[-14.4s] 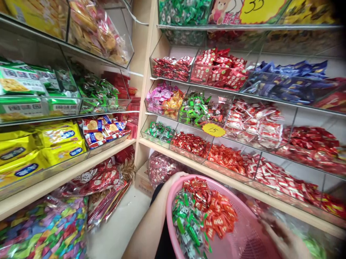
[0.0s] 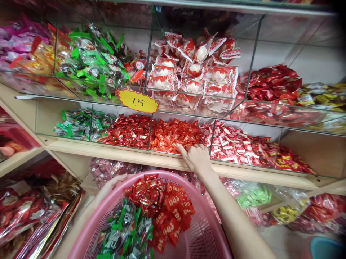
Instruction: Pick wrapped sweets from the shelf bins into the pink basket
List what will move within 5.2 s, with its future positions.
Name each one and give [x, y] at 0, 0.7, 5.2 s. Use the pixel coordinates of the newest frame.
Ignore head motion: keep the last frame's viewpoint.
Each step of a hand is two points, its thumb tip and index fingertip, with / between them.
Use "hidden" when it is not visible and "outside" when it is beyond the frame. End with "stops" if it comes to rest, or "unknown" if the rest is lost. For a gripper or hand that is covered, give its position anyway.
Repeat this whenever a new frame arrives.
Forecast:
right hand: [178, 145]/[188, 154] [168, 180]/[165, 182] [183, 178]/[186, 182]

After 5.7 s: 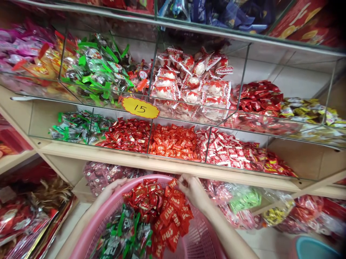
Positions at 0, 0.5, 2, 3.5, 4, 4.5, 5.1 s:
orange-red wrapped sweet: hidden hidden hidden [166, 180] [165, 185] [165, 188] hidden
right hand: [180, 183]/[181, 188] [182, 154]/[182, 158] [178, 189]/[175, 182] [169, 176]/[168, 180] [171, 183]/[168, 184] [173, 185]/[170, 184] [181, 150]/[178, 151]

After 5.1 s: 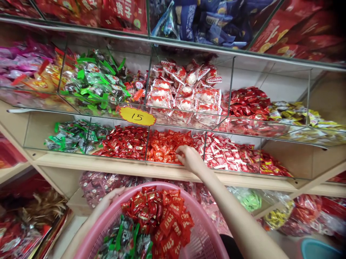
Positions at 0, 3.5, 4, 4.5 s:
pink plastic basket: [152, 230] [148, 247] [149, 244] [152, 244]
right hand: [179, 156]/[177, 157] [172, 212]/[173, 216] [166, 194]/[175, 202] [185, 156]/[184, 154]

